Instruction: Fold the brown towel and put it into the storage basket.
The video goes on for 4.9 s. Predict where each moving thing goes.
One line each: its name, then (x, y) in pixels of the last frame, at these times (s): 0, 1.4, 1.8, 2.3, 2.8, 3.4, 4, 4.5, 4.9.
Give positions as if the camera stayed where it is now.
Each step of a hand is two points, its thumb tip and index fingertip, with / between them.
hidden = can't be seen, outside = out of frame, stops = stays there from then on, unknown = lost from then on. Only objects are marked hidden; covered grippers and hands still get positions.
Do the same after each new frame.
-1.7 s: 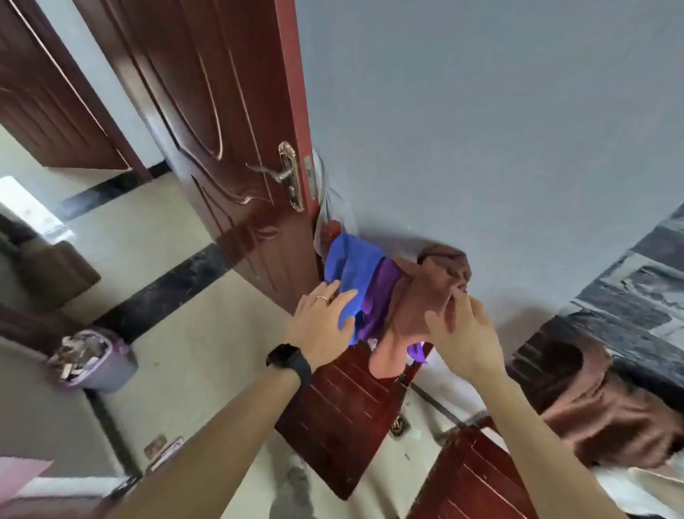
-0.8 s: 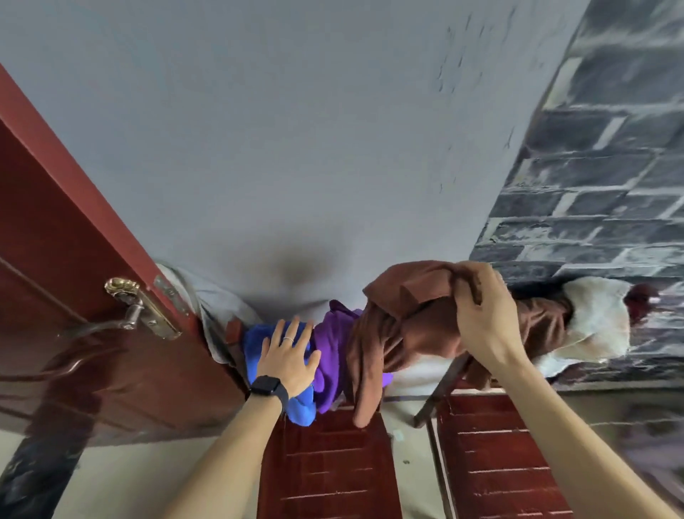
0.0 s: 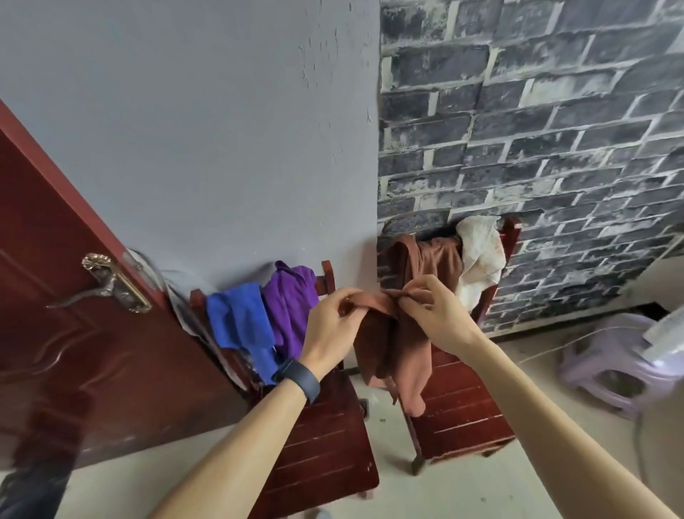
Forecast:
brown towel: (393, 342) (289, 384) (317, 387) (394, 346) (469, 309) (460, 344) (505, 378) (506, 367) (475, 337)
left hand: (367, 301)/(369, 298) (241, 316)/(248, 313) (280, 320)/(282, 321) (419, 266)/(417, 274) (506, 218)/(504, 227) (479, 319)/(460, 314) (530, 343)/(514, 338) (460, 315)/(460, 317) (440, 289)/(440, 292)
right hand: (399, 301)/(402, 293) (374, 377)/(373, 382) (388, 358)/(381, 360) (404, 394)/(420, 343) (455, 335)/(461, 337) (481, 286)/(477, 290) (522, 329)/(517, 332) (602, 350)/(590, 350) (611, 328)/(602, 327)

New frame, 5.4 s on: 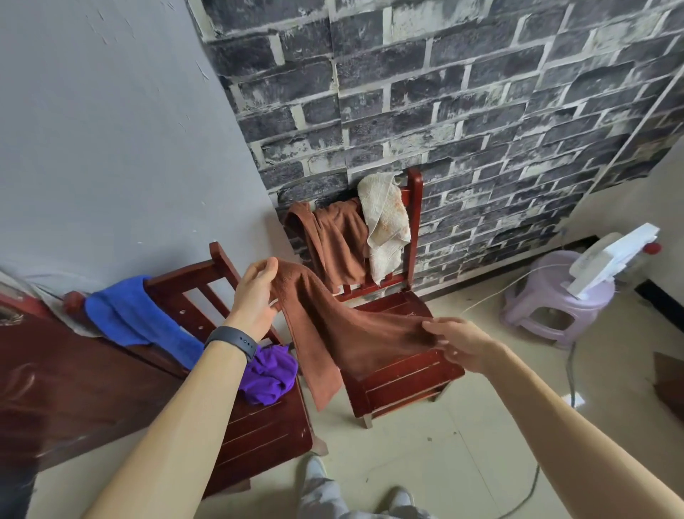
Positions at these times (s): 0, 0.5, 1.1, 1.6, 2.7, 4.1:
brown towel: (347, 332) (365, 330) (385, 375) (382, 375) (389, 346) (396, 360)
left hand: (276, 260)/(280, 261) (280, 301)/(274, 287) (307, 373)/(306, 365) (329, 325)/(325, 330) (341, 390)/(340, 389) (341, 366)/(337, 361)
right hand: (422, 328)/(418, 332) (447, 306)/(442, 282) (471, 371)/(463, 358) (448, 329)/(444, 328) (433, 400)/(444, 398) (467, 381)/(467, 381)

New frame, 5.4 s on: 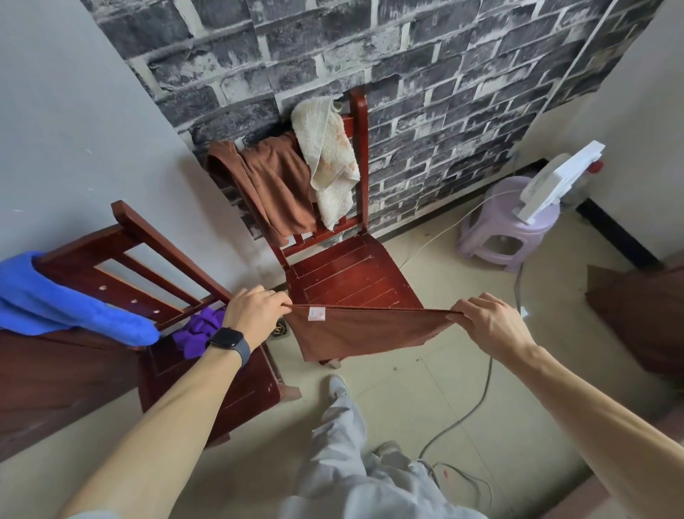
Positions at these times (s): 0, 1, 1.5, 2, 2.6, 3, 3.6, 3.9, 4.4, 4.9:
brown towel: (363, 330) (348, 281) (350, 316) (352, 316) (353, 317) (351, 317) (357, 293) (356, 289) (353, 309) (352, 315)
left hand: (288, 304)/(287, 301) (287, 310)/(283, 308) (301, 335)/(300, 333) (302, 291)/(300, 293) (303, 291)/(297, 289) (332, 317)/(321, 297) (336, 317)/(333, 311) (332, 327)/(327, 331) (330, 347)/(320, 348) (332, 347)/(333, 339)
right hand: (453, 315)/(461, 315) (422, 302)/(422, 294) (408, 328)/(410, 327) (394, 283)/(397, 284) (394, 281)/(399, 284) (366, 307)/(378, 291) (350, 277)/(340, 261) (379, 324)/(387, 327) (382, 348)/(387, 348) (381, 345)/(380, 337)

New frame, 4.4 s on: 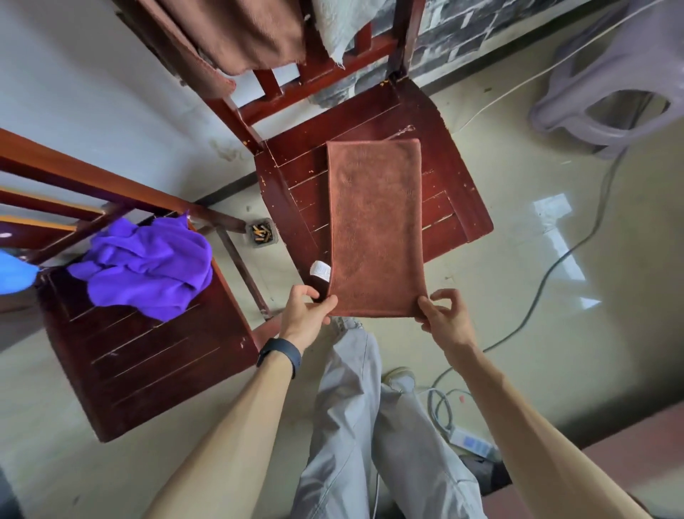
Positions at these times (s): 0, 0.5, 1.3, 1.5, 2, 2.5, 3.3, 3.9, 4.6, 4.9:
brown towel: (375, 229) (378, 245) (378, 208) (376, 206) (377, 209) (377, 210) (401, 221) hidden hidden hidden
left hand: (336, 297)/(319, 297) (341, 314)/(342, 297) (334, 177)/(327, 193) (336, 179)/(320, 188) (367, 226)/(362, 191) (339, 217)/(326, 208) (353, 215)/(357, 209) outside unknown
right hand: (422, 299)/(431, 301) (430, 309)/(428, 293) (422, 176)/(424, 191) (418, 175)/(432, 192) (389, 223)/(406, 194) (412, 215)/(424, 214) (435, 235)/(438, 224) outside unknown

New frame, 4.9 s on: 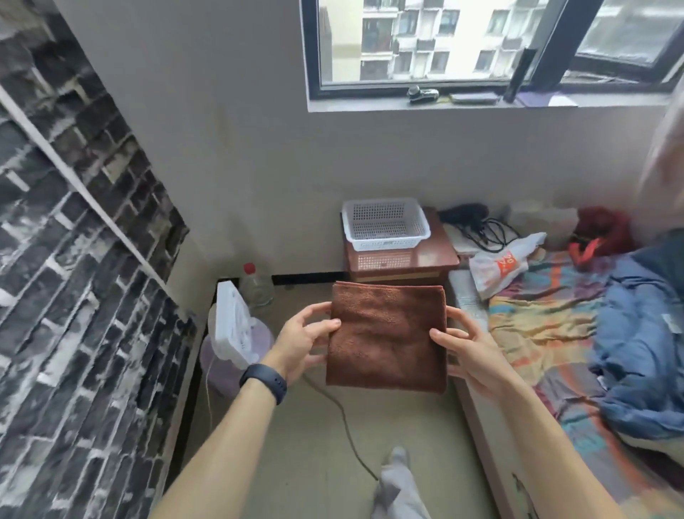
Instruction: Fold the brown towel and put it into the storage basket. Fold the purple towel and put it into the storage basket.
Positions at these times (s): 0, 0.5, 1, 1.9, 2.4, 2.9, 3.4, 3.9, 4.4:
brown towel: (387, 337) (407, 219) (387, 200) (374, 203) (379, 210) (387, 182) hidden hidden hidden
left hand: (339, 324)/(337, 307) (373, 224)/(369, 217) (366, 204)/(362, 201) (359, 215)/(357, 202) (361, 232)/(361, 215) (342, 225)/(326, 223) (350, 419)/(324, 431) outside outside
right hand: (427, 332)/(431, 309) (432, 227)/(431, 217) (406, 211)/(407, 206) (390, 223)/(398, 219) (390, 238)/(387, 220) (370, 206)/(356, 202) (322, 336)/(309, 351) outside outside

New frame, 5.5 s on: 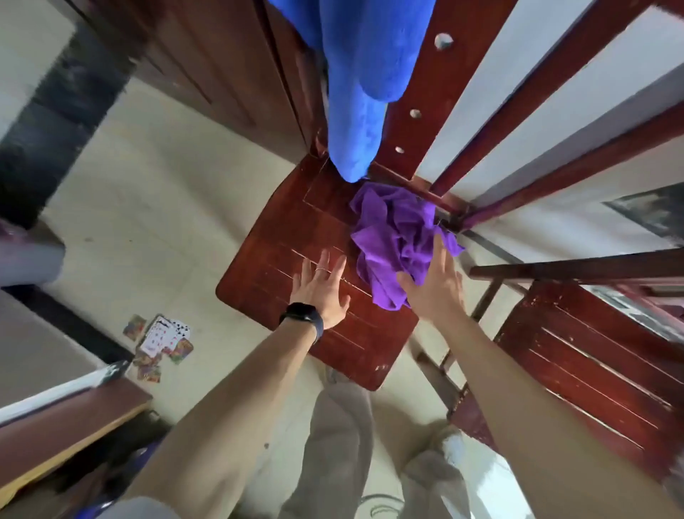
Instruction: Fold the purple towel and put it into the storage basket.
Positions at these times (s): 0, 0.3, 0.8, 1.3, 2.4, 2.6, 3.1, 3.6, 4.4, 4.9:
purple towel: (398, 241) (391, 254) (648, 436) outside outside outside hidden outside outside (602, 430)
left hand: (346, 296)/(340, 255) (338, 307)/(336, 263) (658, 518)/(624, 449) unknown
right hand: (399, 274)/(439, 236) (416, 291)/(418, 268) outside unknown

